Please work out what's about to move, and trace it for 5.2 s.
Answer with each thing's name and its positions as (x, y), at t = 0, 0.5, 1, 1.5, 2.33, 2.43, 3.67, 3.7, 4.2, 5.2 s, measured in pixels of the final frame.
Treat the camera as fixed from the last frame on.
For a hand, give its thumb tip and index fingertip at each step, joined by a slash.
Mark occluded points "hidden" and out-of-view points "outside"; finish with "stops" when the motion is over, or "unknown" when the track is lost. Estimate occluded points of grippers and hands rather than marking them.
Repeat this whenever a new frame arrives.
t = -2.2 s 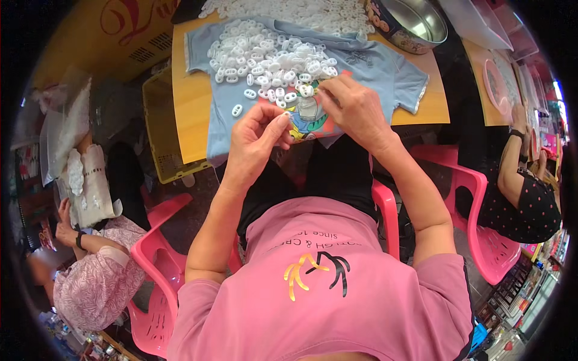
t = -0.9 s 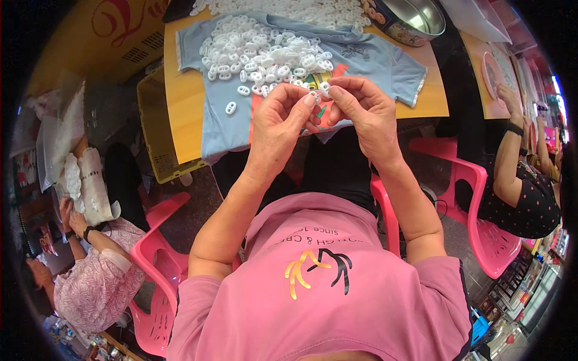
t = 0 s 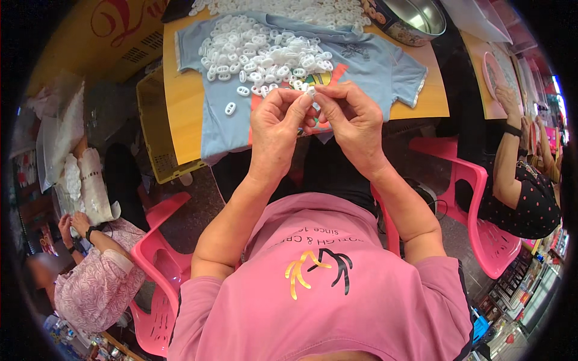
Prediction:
white oval cord lock shell: (312, 91) (303, 104) (300, 113) hidden hidden hidden hidden hidden hidden hidden
left hand: (306, 96)/(307, 99) (305, 108)/(321, 93) (308, 123)/(320, 110) (147, 109)/(129, 102) (270, 100)/(268, 84) (281, 100)/(278, 86) (324, 102)/(323, 102) stops
right hand: (321, 99)/(318, 89) (318, 103)/(316, 70) (314, 115)/(314, 73) (322, 83)/(320, 77) (302, 79)/(309, 75) (309, 75)/(313, 70) (377, 64)/(379, 59) (379, 64)/(380, 58) (372, 65)/(373, 61) (383, 57)/(379, 49)

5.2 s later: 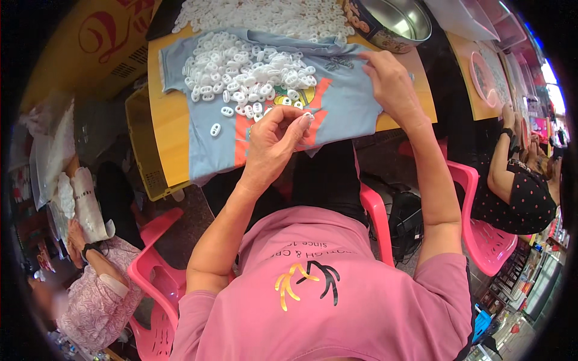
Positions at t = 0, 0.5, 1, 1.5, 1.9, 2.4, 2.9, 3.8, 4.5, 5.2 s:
white plastic cord lock insert: (309, 116) (307, 111) (312, 116) (308, 114) (307, 112) (310, 113) (314, 111) (313, 108) (314, 102) (314, 109)
left hand: (305, 119)/(306, 118) (305, 115)/(305, 115) (308, 120)/(308, 118) (308, 119)/(307, 118) (309, 116)/(308, 116) (306, 112)/(306, 116) (311, 110)/(310, 115) (311, 110)/(308, 115) (314, 105)/(311, 106) (313, 111)/(312, 116)
right hand: (367, 67)/(363, 59) (331, 99)/(325, 100) (321, 102)/(312, 110) (314, 109)/(314, 111) (313, 107)/(314, 111) (321, 105)/(317, 111) (326, 93)/(316, 106) (324, 95)/(316, 108) (324, 93)/(318, 104) (327, 108)/(327, 100)

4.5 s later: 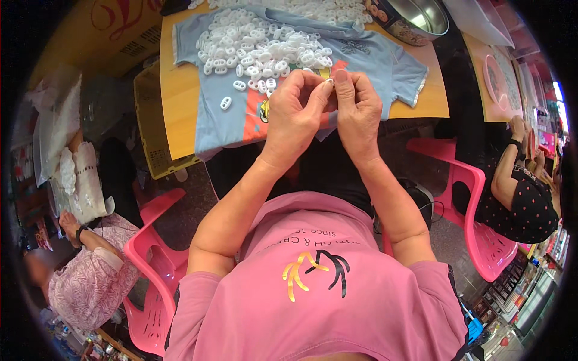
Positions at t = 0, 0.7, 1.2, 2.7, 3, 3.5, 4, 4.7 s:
white plastic cord lock insert: (330, 81) (330, 88) (319, 100) (284, 101) (285, 98) (311, 84) stops
left hand: (330, 84)/(327, 85) (330, 89)/(327, 95) (318, 101)/(315, 106) (282, 103)/(282, 106) (284, 100)/(282, 103) (308, 86)/(308, 90) stops
right hand: (341, 74)/(333, 84) (343, 88)/(344, 80) (329, 100)/(333, 97) (311, 86)/(323, 85) (319, 83)/(326, 79) (338, 76)/(331, 72) (333, 81)/(329, 72) (334, 81)/(322, 73)

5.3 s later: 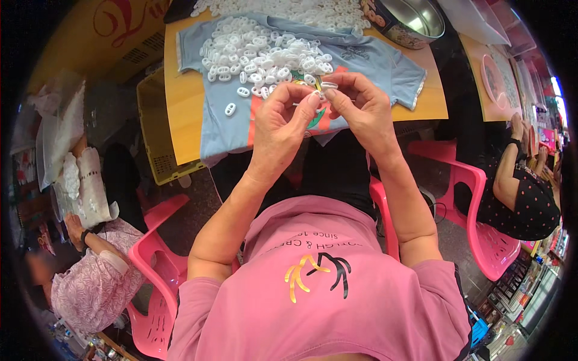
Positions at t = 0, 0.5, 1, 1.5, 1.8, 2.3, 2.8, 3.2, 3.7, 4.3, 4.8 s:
white oval cord lock shell: (329, 86) (329, 84) (325, 88) (322, 86) (331, 83) (330, 82) (320, 86) (317, 86) (311, 93) (297, 116) (285, 131)
left hand: (316, 98)/(316, 95) (313, 93)/(315, 92) (310, 94)/(308, 98) (313, 97)/(309, 97) (311, 95)/(308, 97) (306, 92)/(308, 95) (311, 93)/(310, 92) (310, 92)/(308, 95) (305, 98)/(306, 100) (296, 120)/(319, 110) (292, 141)/(305, 129)
right hand: (331, 91)/(325, 80) (331, 91)/(326, 79) (333, 89)/(326, 77) (332, 90)/(324, 79) (338, 85)/(330, 73) (338, 82)/(330, 68) (328, 89)/(323, 76) (324, 93)/(320, 78) (318, 99)/(313, 84) (310, 119)/(306, 68) (299, 135)/(294, 81)

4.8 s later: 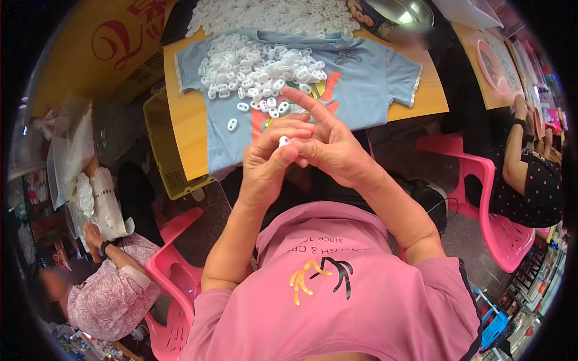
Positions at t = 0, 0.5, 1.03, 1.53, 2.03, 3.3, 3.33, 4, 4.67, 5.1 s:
white oval cord lock shell: (284, 142) (132, 137) hidden hidden hidden hidden hidden hidden hidden hidden
white plastic cord lock insert: hidden hidden hidden hidden hidden hidden hidden (322, 88) (317, 101) (311, 102)
left hand: (290, 151)/(302, 138) (137, 132)/(127, 129) (214, 123)/(199, 105) (292, 123)/(292, 106) (297, 113)/(297, 98) (295, 107)/(297, 93) (297, 105)/(299, 93) (317, 95)/(314, 89) (314, 103)/(313, 99) (309, 105)/(306, 101)
right hand: (296, 145)/(288, 92) (326, 87)/(323, 81) (319, 105)/(314, 96) (319, 87)/(315, 76) (320, 82)/(318, 76) (323, 78)/(317, 68) (324, 78)/(318, 69) (329, 93)/(322, 84) (349, 76)/(348, 67) (361, 72)/(352, 62)

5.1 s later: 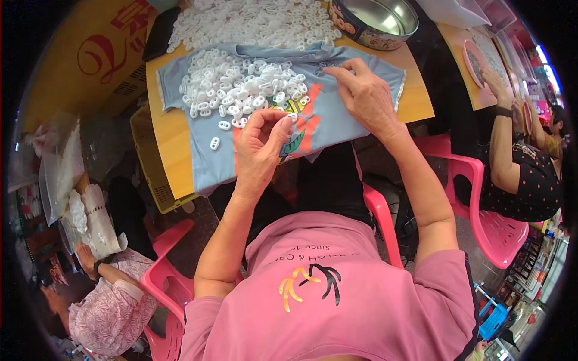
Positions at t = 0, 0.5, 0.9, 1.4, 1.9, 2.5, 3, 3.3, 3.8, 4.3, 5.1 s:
left hand: (290, 121)/(288, 117) (286, 121)/(286, 117) (287, 124)/(287, 119) (287, 117)/(289, 114) (293, 120)/(295, 115) (298, 123)/(297, 120) (298, 123)/(297, 122) (296, 122)/(294, 122) (293, 120)/(292, 122) (289, 120)/(293, 123) (290, 131)/(289, 131)
right hand: (343, 82)/(333, 72) (349, 83)/(345, 77) (329, 93)/(328, 86) (324, 95)/(326, 92) (315, 105)/(308, 109) (313, 106)/(305, 112) (309, 109)/(304, 113) (304, 113)/(303, 113) (299, 110)/(298, 116) (306, 117)/(308, 112) (303, 128)/(304, 121)

